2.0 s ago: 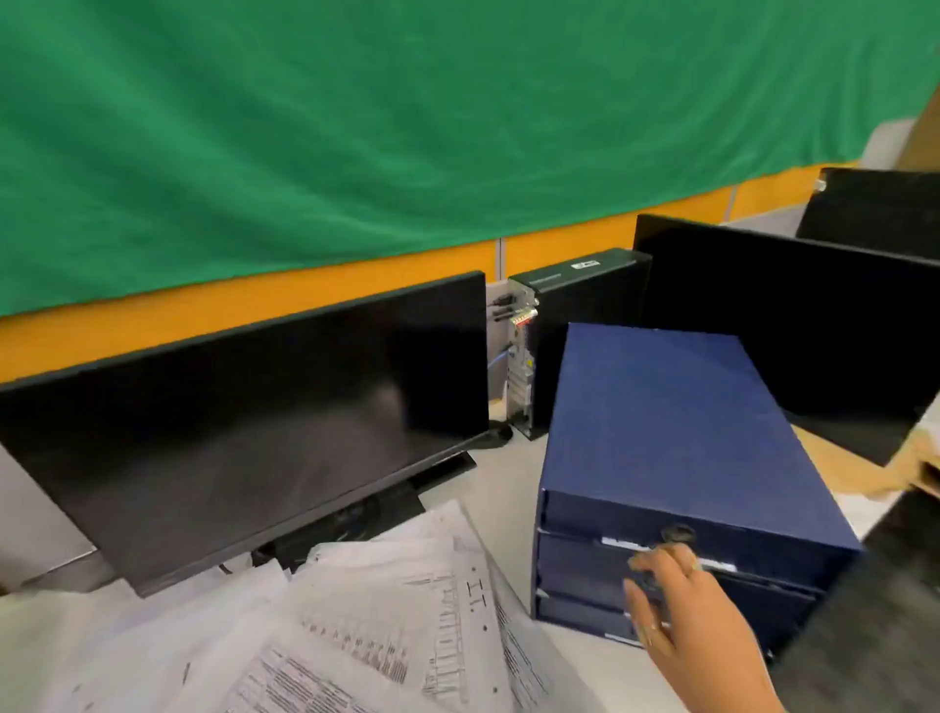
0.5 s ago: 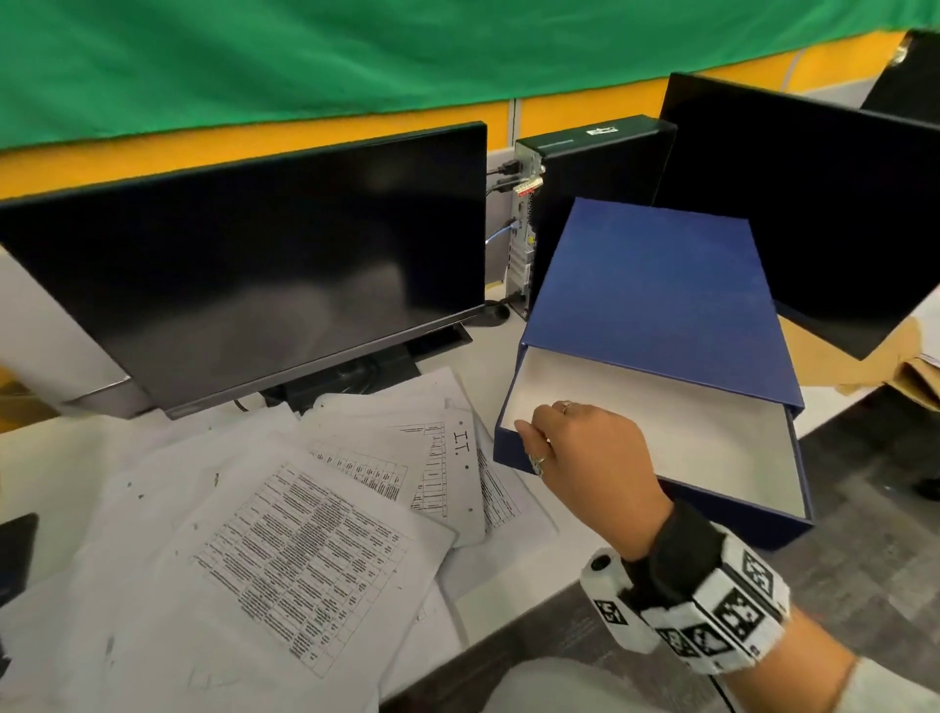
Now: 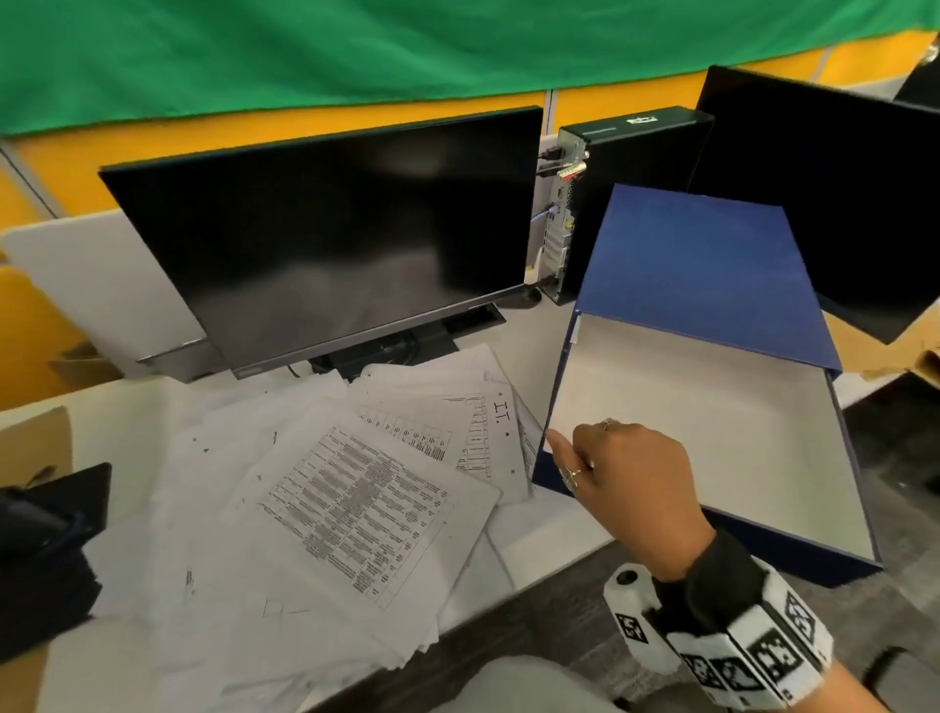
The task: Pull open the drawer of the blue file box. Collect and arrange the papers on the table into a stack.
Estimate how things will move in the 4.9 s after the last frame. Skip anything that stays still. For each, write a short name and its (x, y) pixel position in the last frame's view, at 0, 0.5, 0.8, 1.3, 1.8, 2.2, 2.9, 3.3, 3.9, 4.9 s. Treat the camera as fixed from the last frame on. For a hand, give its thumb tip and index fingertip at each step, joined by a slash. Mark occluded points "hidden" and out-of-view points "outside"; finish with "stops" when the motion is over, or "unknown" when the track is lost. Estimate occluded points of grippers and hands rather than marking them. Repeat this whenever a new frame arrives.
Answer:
stack of printed papers: (352, 515) (352, 515) (353, 514) (353, 512) (359, 522) (364, 509) (335, 527) (332, 513) (278, 433) (279, 394)

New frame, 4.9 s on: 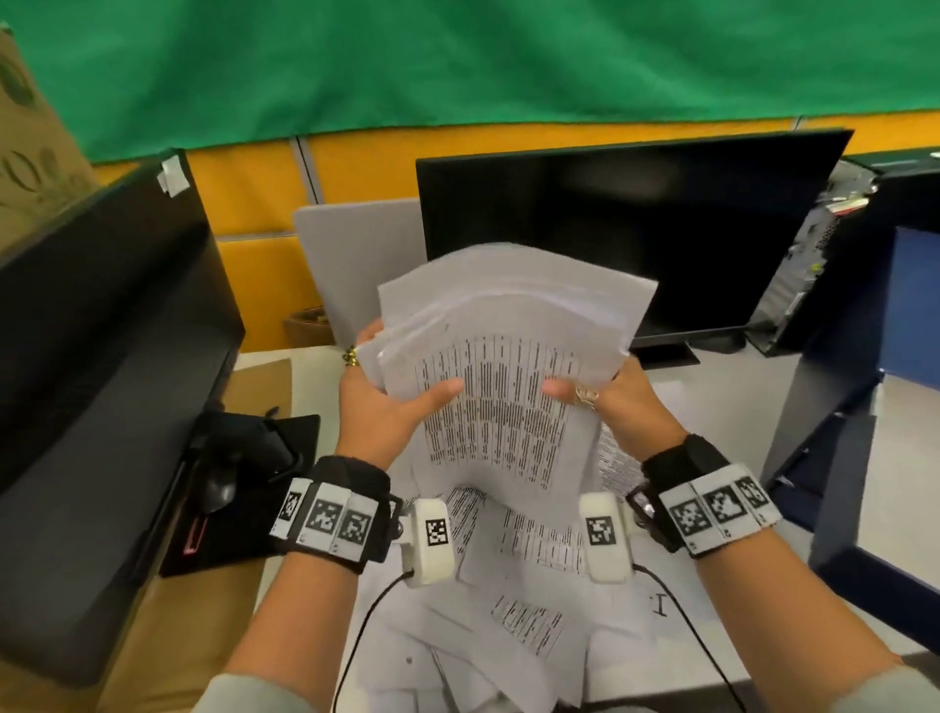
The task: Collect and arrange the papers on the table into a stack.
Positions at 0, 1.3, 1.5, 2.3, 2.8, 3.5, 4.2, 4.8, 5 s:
stack of printed papers: (499, 390) (502, 416) (513, 379) (522, 419) (514, 402) (602, 419) (615, 394) (630, 442) (610, 468)
bunch of printed sheets marked I.T.: hidden hidden hidden hidden hidden (449, 462) (453, 428) (448, 490) (441, 518)
left hand: (458, 385)/(426, 335) (503, 348)/(487, 276) (456, 368)/(348, 288) (482, 470)/(464, 449) (481, 481)/(467, 459) (482, 534)/(459, 446) (419, 397)/(430, 383) (368, 443)/(363, 452) (369, 437)/(379, 435)
right hand: (540, 391)/(545, 349) (534, 408)/(535, 379) (559, 380)/(568, 343) (548, 460)/(564, 431) (554, 453)/(557, 440) (659, 456)/(664, 447) (644, 446)/(649, 440) (660, 481)/(665, 475) (634, 506)/(634, 514)

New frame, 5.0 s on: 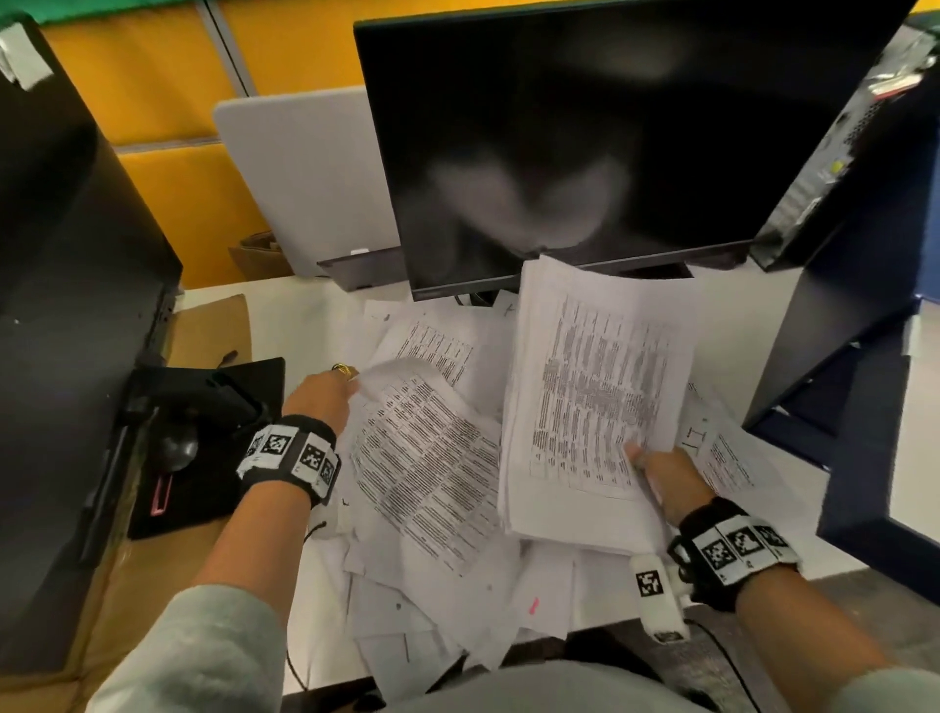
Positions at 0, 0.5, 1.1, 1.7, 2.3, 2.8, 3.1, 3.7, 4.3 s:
stack of printed papers: (599, 404) (654, 371) (579, 409) (605, 385) (582, 409) (598, 406) (596, 419) (589, 404) (600, 404)
bunch of printed sheets marked I.T.: (423, 463) (490, 392) (478, 401) (501, 417) (458, 444) (468, 430) (477, 434) (415, 425) (394, 420)
left hand: (337, 385)/(350, 381) (449, 326)/(443, 325) (472, 436)/(453, 417) (502, 374)/(487, 381) (413, 388)/(397, 410) (437, 454)/(435, 454) (446, 426)/(447, 444) (373, 397)/(345, 362) (329, 375)/(315, 368)
right hand: (624, 443)/(622, 448) (678, 422)/(679, 405) (632, 428)/(635, 435) (634, 430)/(639, 437) (615, 450)/(620, 467) (622, 452)/(635, 468) (614, 457)/(629, 479) (620, 437)/(635, 458) (629, 449)/(637, 453)

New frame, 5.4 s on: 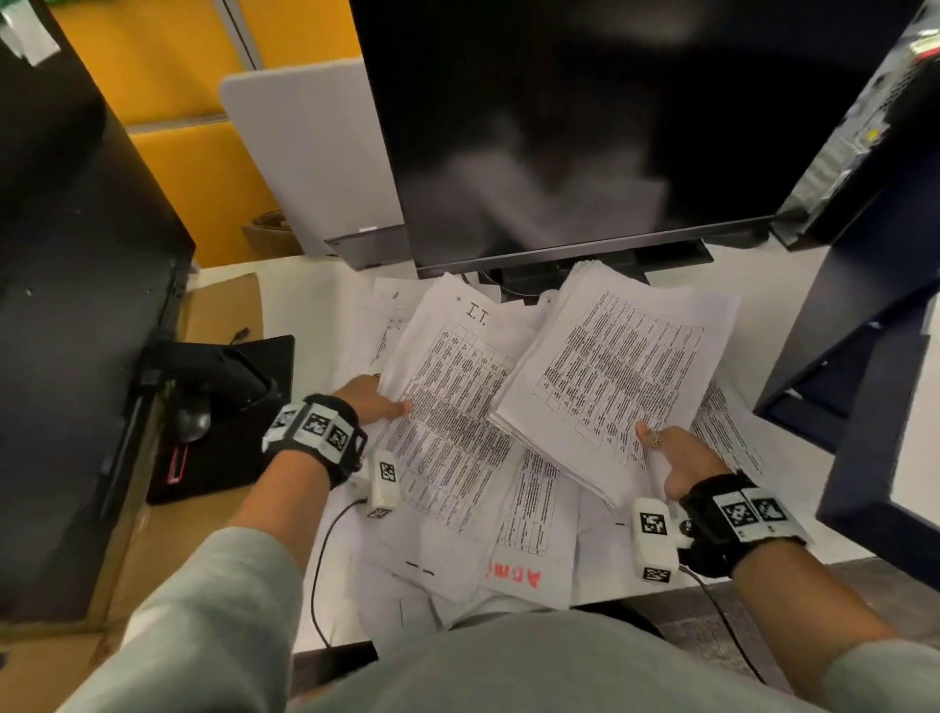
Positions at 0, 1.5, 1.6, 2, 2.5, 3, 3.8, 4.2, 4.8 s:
stack of printed papers: (614, 379) hidden (552, 400) (559, 333) (547, 206) (525, 300) (501, 310) (509, 289) (528, 231)
bunch of printed sheets marked I.T.: (448, 426) (439, 378) (434, 377) (401, 345) (348, 198) hidden hidden hidden hidden
left hand: (416, 405)/(389, 395) (461, 407)/(414, 392) (451, 414)/(424, 403) (403, 372)/(393, 356) (347, 261)/(377, 270) (443, 367)/(423, 334) (441, 348)/(424, 297) (450, 327)/(424, 253) (427, 320)/(410, 263)

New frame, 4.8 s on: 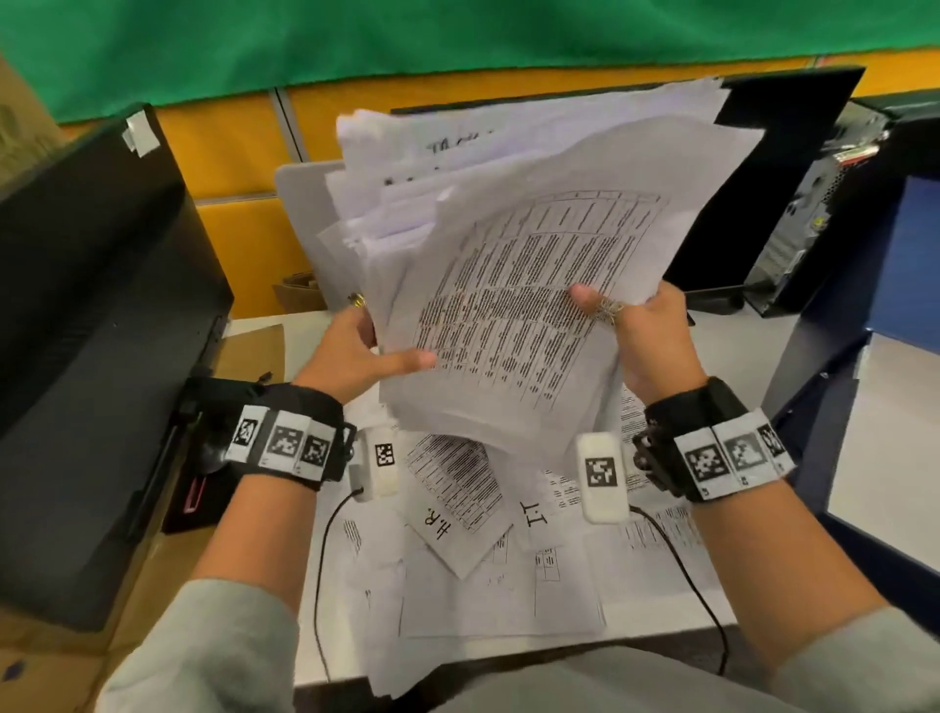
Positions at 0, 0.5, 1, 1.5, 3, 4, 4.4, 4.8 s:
stack of printed papers: (521, 287) (512, 284) (509, 361) (522, 336) (651, 280) (625, 278) (627, 271) (638, 271)
small bunch of printed sheets: hidden hidden hidden hidden (456, 404) (478, 454) (510, 456) (536, 480)
left hand: (438, 356)/(426, 310) (448, 366)/(436, 349) (466, 374)/(448, 347) (480, 351)/(456, 314) (369, 386)/(372, 380) (427, 452)/(428, 457) (434, 441)/(430, 426) (519, 436)/(496, 402)
right hand: (576, 293)/(586, 256) (546, 337)/(564, 294) (542, 385)/(550, 350) (548, 401)/(557, 369) (671, 346)/(676, 329) (631, 334)/(640, 341) (657, 336)/(666, 315) (668, 332)/(675, 315)

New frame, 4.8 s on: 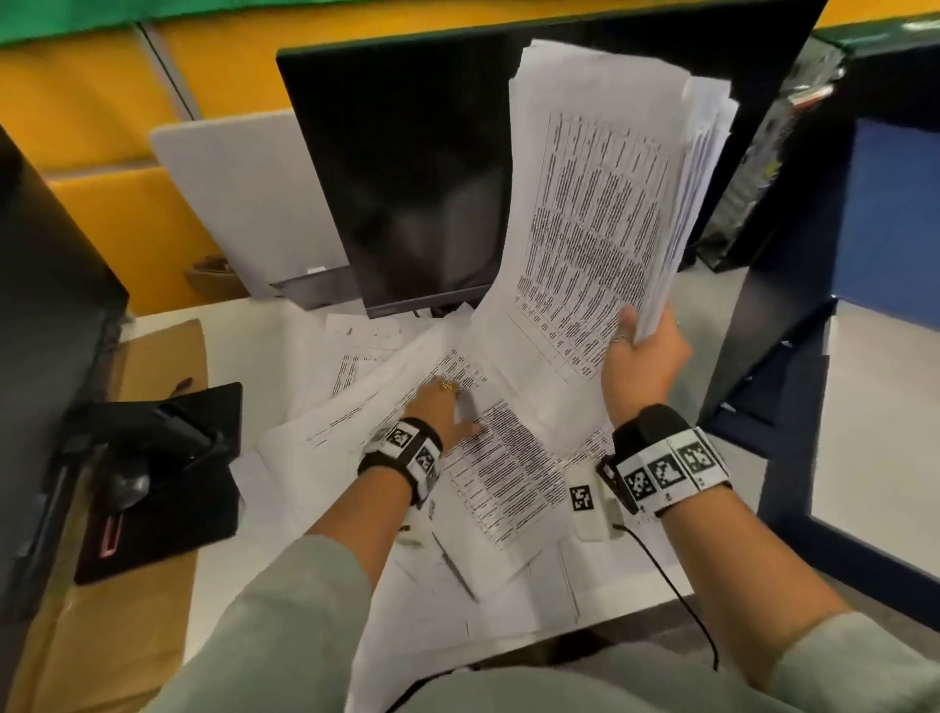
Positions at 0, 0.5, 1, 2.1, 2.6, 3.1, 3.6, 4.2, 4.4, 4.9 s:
stack of printed papers: (595, 243) (595, 252) (577, 277) (546, 302) (530, 323) (450, 248) (430, 297) (452, 353) (443, 339) (432, 351)
small bunch of printed sheets: (499, 470) (438, 446) (429, 479) (441, 507) (423, 518) (255, 287) hidden hidden hidden hidden
left hand: (478, 427)/(451, 390) (390, 413)/(362, 407) (392, 454)/(365, 402) (406, 493)/(348, 482) (368, 483)/(358, 463) (297, 385)/(308, 380) (378, 391)/(343, 352) (420, 383)/(387, 304) (378, 345)/(354, 293) (365, 358)/(326, 298)
right hand: (629, 310)/(636, 289) (627, 332)/(636, 301) (603, 359)/(613, 322) (581, 369)/(595, 339) (567, 368)/(571, 358) (505, 314)/(505, 294) (481, 338)/(537, 275) (498, 342)/(493, 286) (503, 295)/(545, 227) (491, 349)/(517, 318)

